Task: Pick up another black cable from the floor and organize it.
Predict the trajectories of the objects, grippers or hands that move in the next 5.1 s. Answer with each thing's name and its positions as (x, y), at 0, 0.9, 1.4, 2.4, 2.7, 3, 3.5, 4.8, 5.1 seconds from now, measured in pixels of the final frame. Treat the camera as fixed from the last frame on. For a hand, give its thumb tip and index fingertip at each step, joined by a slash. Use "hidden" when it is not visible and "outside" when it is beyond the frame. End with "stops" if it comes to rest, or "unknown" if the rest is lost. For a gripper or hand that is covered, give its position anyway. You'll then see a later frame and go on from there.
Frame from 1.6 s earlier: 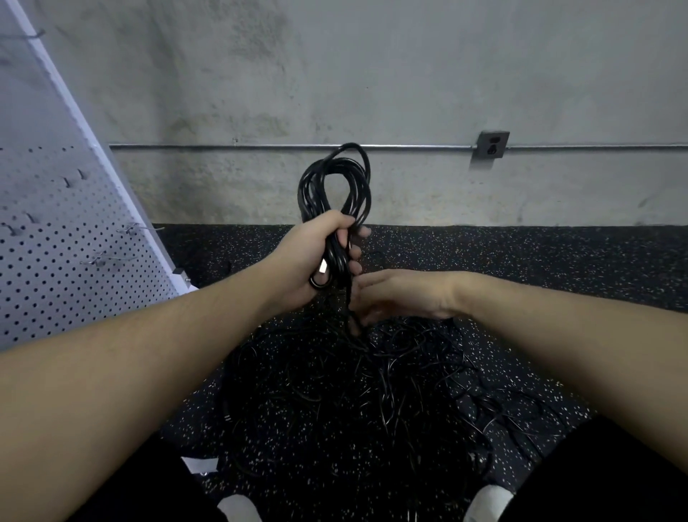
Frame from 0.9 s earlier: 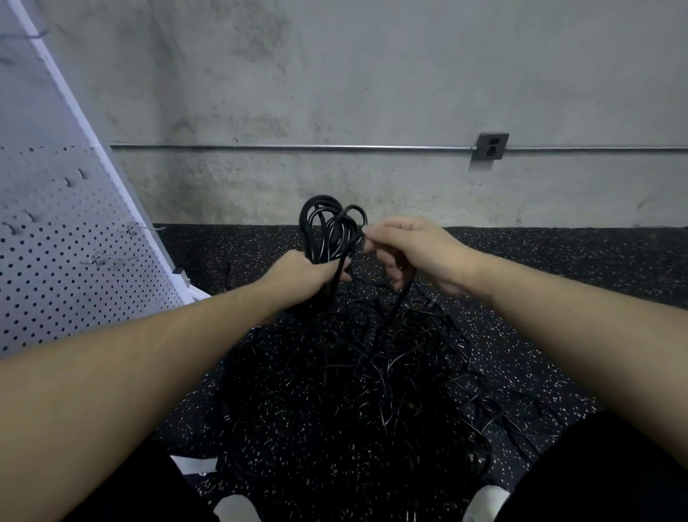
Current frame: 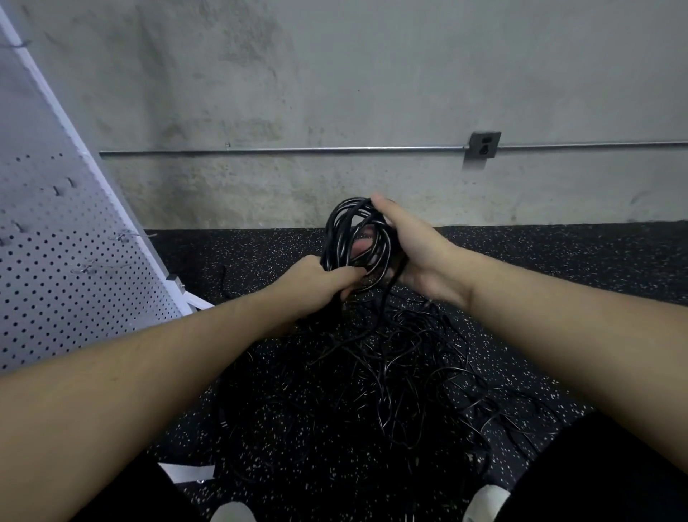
black power cable with flat socket end: (350, 256) (349, 246) (301, 210) (335, 259) (349, 248) (357, 237) (339, 226) (338, 251) (349, 254)
left hand: (366, 270)/(341, 297) (383, 254)/(388, 276) (329, 198)/(344, 214) (359, 287)/(347, 295) (363, 275)/(353, 290) (372, 269)/(369, 282) (371, 248)/(373, 257) (357, 267)/(343, 280) (354, 273)/(348, 295)
right hand: (370, 197)/(353, 229) (388, 166)/(369, 200) (329, 304)/(309, 311) (355, 206)/(353, 223) (364, 188)/(380, 192) (370, 177)/(349, 228) (379, 181)/(321, 238) (360, 200)/(373, 224) (360, 194)/(374, 192)

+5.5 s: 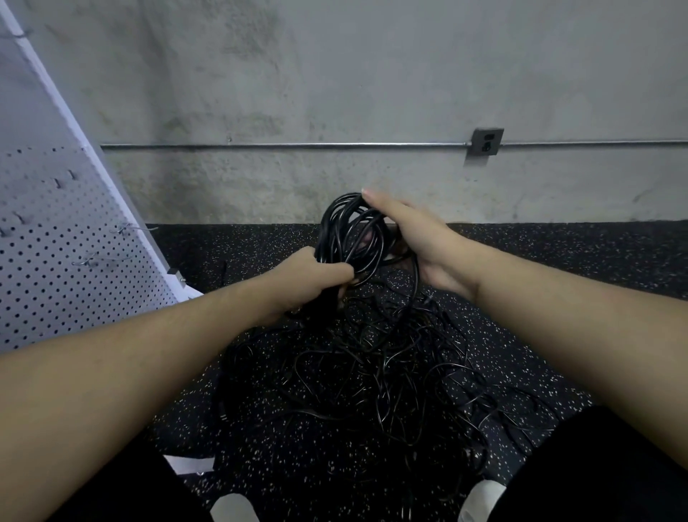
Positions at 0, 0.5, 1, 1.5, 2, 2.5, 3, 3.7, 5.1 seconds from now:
black power cable with flat socket end: (346, 253) (354, 257) (320, 218) (279, 227) (318, 243) (350, 248) (347, 253) (299, 204) (349, 280)
left hand: (354, 276)/(344, 295) (362, 267)/(345, 286) (352, 218)/(344, 240) (325, 229)/(318, 243) (358, 232)/(346, 268) (376, 275)/(354, 286) (373, 278)/(357, 289) (332, 198)/(321, 221) (356, 314)/(355, 307)
right hand: (358, 194)/(359, 211) (370, 175)/(366, 175) (347, 305)/(318, 298) (350, 263)/(373, 278) (357, 201)/(353, 219) (350, 198)/(387, 193) (353, 182)/(353, 185) (325, 317)/(343, 325) (357, 221)/(372, 237)

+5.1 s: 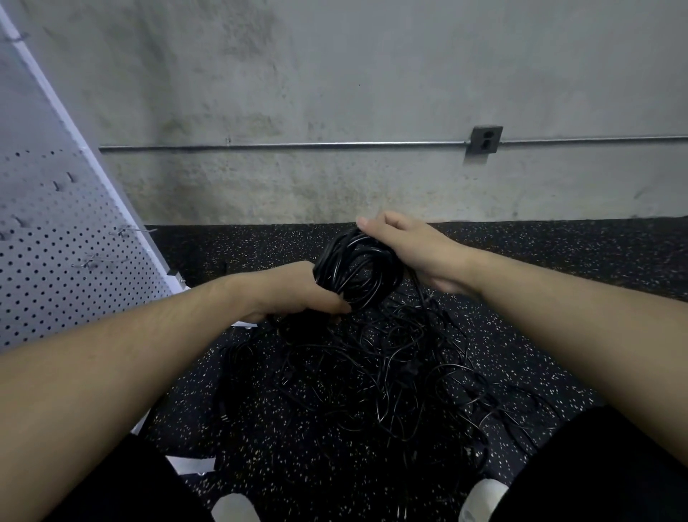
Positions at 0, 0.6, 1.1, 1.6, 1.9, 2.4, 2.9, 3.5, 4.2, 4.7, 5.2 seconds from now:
black power cable with flat socket end: (346, 280) (344, 303) (357, 254) (303, 225) (301, 245) (355, 297) (335, 235) (293, 229) (299, 250) (322, 254) (337, 252)
left hand: (354, 314)/(353, 307) (351, 313)/(363, 298) (361, 253)/(346, 262) (301, 206)/(281, 208) (291, 217)/(283, 238) (365, 282)/(331, 293) (323, 220)/(307, 203) (319, 225)/(292, 244) (328, 243)/(316, 262) (338, 230)/(336, 230) (356, 232)/(353, 236)
right hand: (354, 221)/(369, 237) (350, 225)/(368, 232) (384, 272)/(387, 284) (338, 274)/(362, 286) (324, 238)/(335, 252) (351, 239)/(362, 257) (339, 261)/(346, 293) (318, 249)/(324, 265) (345, 205)/(341, 215) (340, 231)/(339, 231) (352, 215)/(350, 208)

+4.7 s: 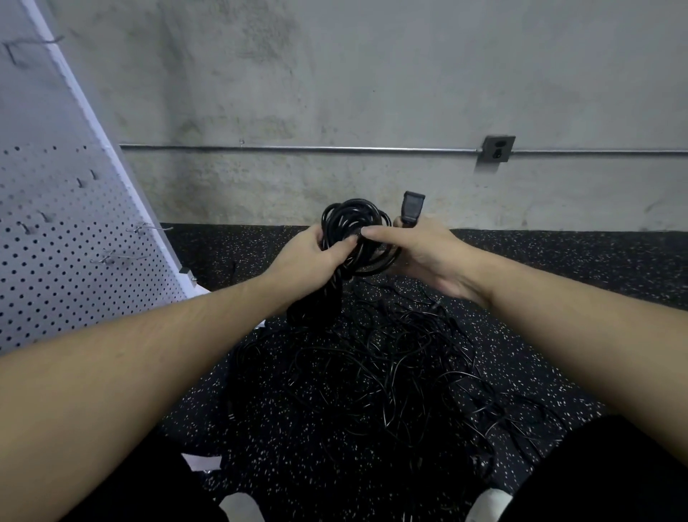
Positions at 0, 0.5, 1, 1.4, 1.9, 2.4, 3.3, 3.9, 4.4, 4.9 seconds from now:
black power cable with flat socket end: (340, 258) (354, 257) (351, 247) (334, 246) (326, 239) (343, 238) (343, 251) (339, 248) (346, 249) (349, 257)
left hand: (356, 235)/(353, 235) (375, 238)/(370, 242) (365, 230)/(353, 208) (338, 221)/(326, 209) (322, 221)/(317, 201) (339, 231)/(331, 204) (347, 239)/(349, 227) (336, 238)/(336, 233) (344, 245)/(349, 238) (357, 247)/(366, 234)
right hand: (360, 236)/(357, 237) (371, 221)/(369, 214) (373, 207)/(373, 208) (391, 205)/(392, 192) (362, 218)/(354, 231) (352, 234)/(380, 254) (357, 240)/(350, 226) (350, 226)/(367, 203) (355, 221)/(372, 188) (354, 224)/(361, 184)

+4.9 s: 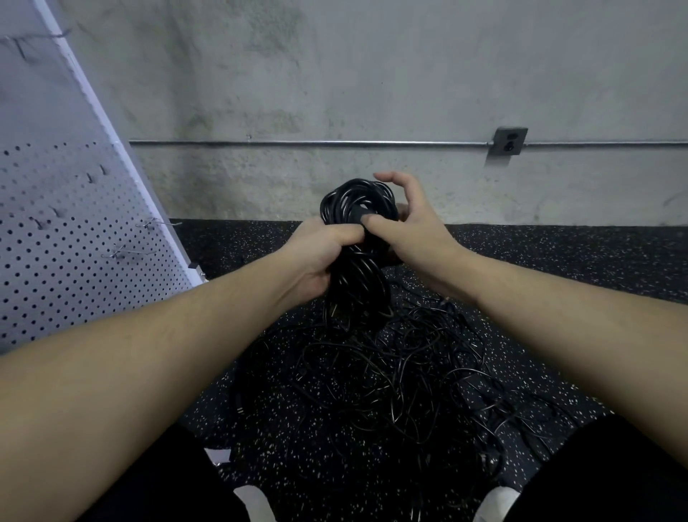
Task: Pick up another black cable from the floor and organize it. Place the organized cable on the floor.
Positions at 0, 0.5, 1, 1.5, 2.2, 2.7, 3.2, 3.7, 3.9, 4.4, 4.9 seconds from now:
black power cable with flat socket end: (358, 252) (363, 246) (372, 257) (363, 255) (377, 268) (335, 266) (300, 299) (248, 364) (266, 368) stops
left hand: (366, 242)/(376, 229) (364, 233)/(373, 222) (376, 250)/(384, 231) (364, 245)/(372, 228) (377, 249)/(378, 251) (330, 223)/(322, 265) (307, 319)/(295, 295) (247, 370)/(236, 371) (240, 373)/(234, 384) (299, 357)/(299, 359) (355, 365)/(363, 342)
right hand: (363, 219)/(371, 177) (372, 213)/(386, 176) (377, 226)/(376, 217) (377, 227)/(367, 214) (380, 239)/(380, 231) (347, 234)/(350, 236) (301, 268)/(317, 269) (276, 330)/(280, 328) (298, 335)/(299, 336) (342, 338)/(344, 340) (365, 351)/(367, 360)

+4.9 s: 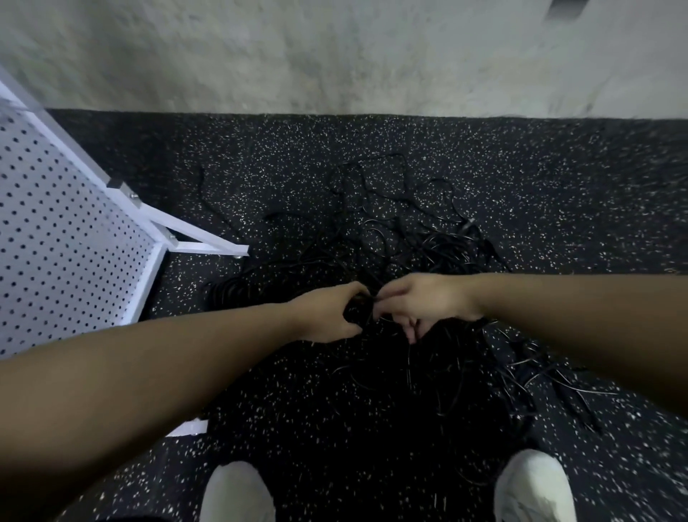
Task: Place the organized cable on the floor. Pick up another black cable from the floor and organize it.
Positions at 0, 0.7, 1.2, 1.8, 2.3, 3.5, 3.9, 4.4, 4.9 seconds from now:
long black cable: (371, 310) (467, 190) (567, 38) (475, 74) (526, 117) (320, 212) (292, 319) (358, 209) (400, 246)
left hand: (362, 324)/(370, 290) (431, 92)/(448, 115) (545, 246)/(523, 211) outside (524, 176)/(529, 194) (199, 308)/(201, 331) (217, 436)/(174, 402) (209, 138)/(204, 222) (422, 269)/(401, 255)
right hand: (377, 310)/(379, 322) (421, 232)/(398, 188) outside (453, 195)/(455, 268) (535, 15)/(559, 60) (422, 199)/(403, 230) (337, 269)/(333, 287) (411, 320)/(442, 331) (386, 271)/(373, 265)

